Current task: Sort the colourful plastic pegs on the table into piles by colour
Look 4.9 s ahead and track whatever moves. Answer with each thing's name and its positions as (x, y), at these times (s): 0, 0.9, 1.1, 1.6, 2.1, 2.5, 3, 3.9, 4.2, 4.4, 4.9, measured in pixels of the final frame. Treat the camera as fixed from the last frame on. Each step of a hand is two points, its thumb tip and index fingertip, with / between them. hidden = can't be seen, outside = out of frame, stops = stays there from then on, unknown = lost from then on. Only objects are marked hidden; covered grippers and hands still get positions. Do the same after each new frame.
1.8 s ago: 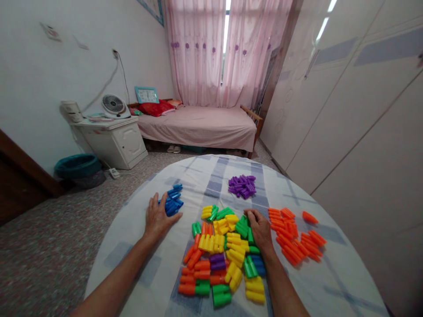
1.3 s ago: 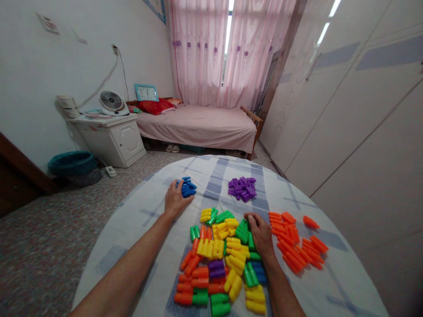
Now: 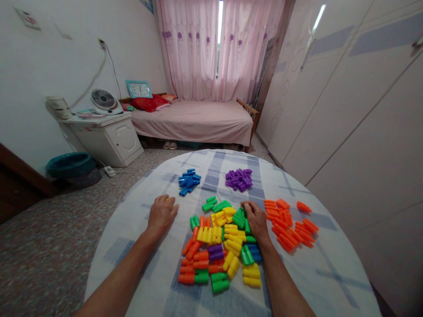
yellow two-peg block: hidden (223, 214) (199, 201) (172, 195) (172, 209) stops
yellow two-peg block: (229, 211) (229, 211) (229, 211) (229, 211) (234, 206) (236, 204) (184, 194) (173, 192) stops
yellow two-peg block: hidden hidden hidden hidden hidden hidden hidden hidden (195, 196) (174, 195) (170, 200)
left hand: (176, 204)/(177, 198) (225, 214)/(228, 213) (203, 200)/(206, 198) (178, 192)/(178, 189) (231, 217)/(243, 204) (234, 208)/(237, 204) (184, 200)/(189, 196) (234, 213)/(238, 210) (196, 201)/(200, 192) (174, 201)/(178, 194) (220, 214)/(223, 210)

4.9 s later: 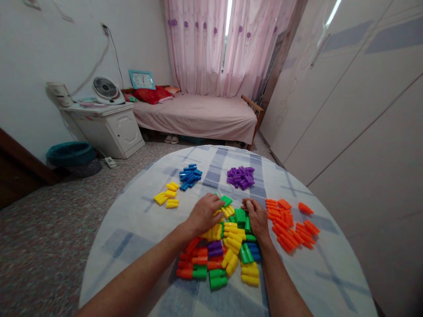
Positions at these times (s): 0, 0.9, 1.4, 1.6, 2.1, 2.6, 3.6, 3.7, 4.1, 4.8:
pile of blue pegs: (190, 176) (190, 176) (190, 176) (190, 176) (190, 176) (192, 173) (203, 172) (205, 171) (201, 173) (201, 173)
yellow three-peg block: (228, 211) (208, 199) (169, 196) (167, 197) (167, 197) (167, 197) (167, 197) (167, 197) hidden hidden
left hand: (221, 211)/(224, 207) (204, 205)/(208, 190) (171, 199)/(174, 189) (201, 199)/(204, 191) (210, 203)/(214, 199) (195, 180)/(185, 166) (198, 177)/(194, 170) (200, 174)/(196, 168) (184, 191)/(183, 189) (204, 207)/(207, 201)

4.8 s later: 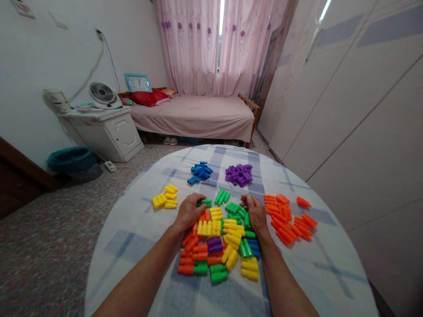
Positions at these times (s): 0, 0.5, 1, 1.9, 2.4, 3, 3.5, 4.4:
green peg block: hidden hidden (253, 225) (243, 210) (241, 218) stops
blue peg block: (254, 247) (254, 247) hidden hidden (254, 246) (251, 242) (209, 181) (210, 182)
right hand: (248, 196)/(242, 199) (245, 196)/(240, 196) (249, 225)/(249, 214) (241, 207)/(238, 203) (257, 252)/(249, 238) (254, 247)/(249, 238) (214, 184)/(213, 177) (250, 205)/(245, 204)

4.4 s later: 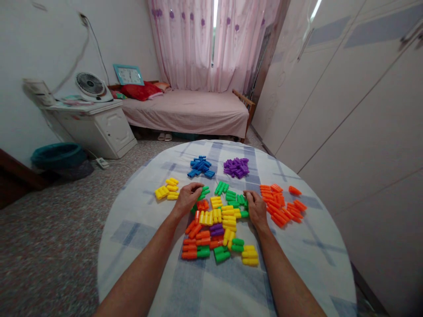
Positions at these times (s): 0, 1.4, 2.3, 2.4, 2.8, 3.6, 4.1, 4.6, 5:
green peg block: (204, 192) (180, 232) (180, 232) (178, 232) (172, 231) (159, 230) stops
green three-peg block: (221, 188) (221, 188) (176, 216) (178, 218) (174, 220) (173, 215) stops
green two-peg block: hidden hidden (194, 209) (194, 209) (194, 209) (165, 202) (161, 209) stops
green peg block: (231, 196) (231, 196) (231, 196) (231, 196) (231, 196) (231, 196) (231, 196) (232, 195) (221, 194)
left hand: (202, 189)/(204, 187) (205, 183)/(205, 175) (171, 222)/(180, 206) (176, 233)/(183, 212) (174, 220)/(184, 215) (171, 206)/(174, 199) (211, 201)/(215, 194) (232, 199)/(235, 191) (220, 194)/(221, 189)

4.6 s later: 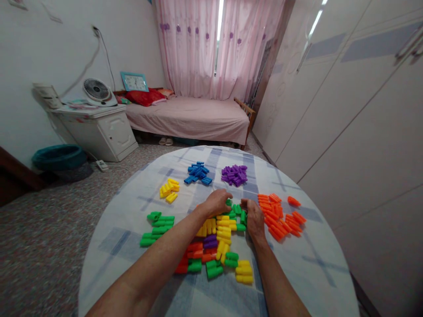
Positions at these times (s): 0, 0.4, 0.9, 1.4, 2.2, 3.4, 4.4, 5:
green peg block: (229, 203) (216, 202) (150, 221) (151, 222) (151, 222) hidden hidden hidden
green peg block: hidden (234, 211) (234, 211) (234, 211) (231, 201) hidden (153, 206) (153, 206)
left hand: (229, 208)/(232, 199) (216, 202)/(217, 197) (150, 216)/(151, 213) (199, 204)/(202, 199) (231, 206)/(233, 198) (169, 201)/(164, 184) (192, 190)/(191, 181) (209, 180)/(202, 172)

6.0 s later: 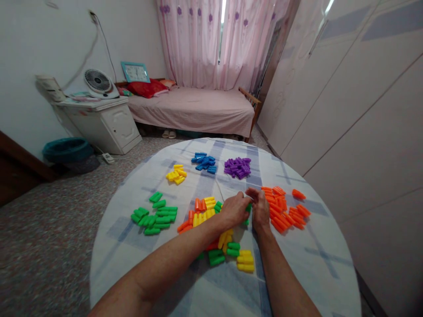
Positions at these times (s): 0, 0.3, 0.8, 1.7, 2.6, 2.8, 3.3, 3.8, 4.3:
green peg block: (249, 209) (202, 193) hidden hidden hidden hidden hidden hidden hidden
green peg block: (218, 207) (218, 207) (218, 207) (214, 200) (151, 205) hidden hidden hidden hidden
green two-peg block: (244, 222) (244, 222) (244, 222) (244, 222) (244, 222) (244, 222) (250, 225) (213, 185) (223, 187)
long yellow peg block: (231, 215) (231, 215) (231, 215) (231, 215) (231, 215) (231, 215) (225, 209) (219, 204) (228, 202)
left hand: (247, 212)/(252, 203) (201, 195)/(208, 187) (176, 199)/(177, 193) (211, 199)/(214, 194) (147, 191)/(150, 186) (185, 201)/(190, 193) (248, 226)/(250, 223) (216, 187)/(215, 184) (230, 190)/(222, 187)
right hand: (262, 192)/(250, 191) (260, 192)/(249, 191) (258, 191)/(247, 191) (253, 191)/(243, 193) (253, 191)/(243, 193) (253, 191)/(243, 193) (259, 191)/(248, 191) (255, 191)/(245, 191) (233, 202)/(231, 198)

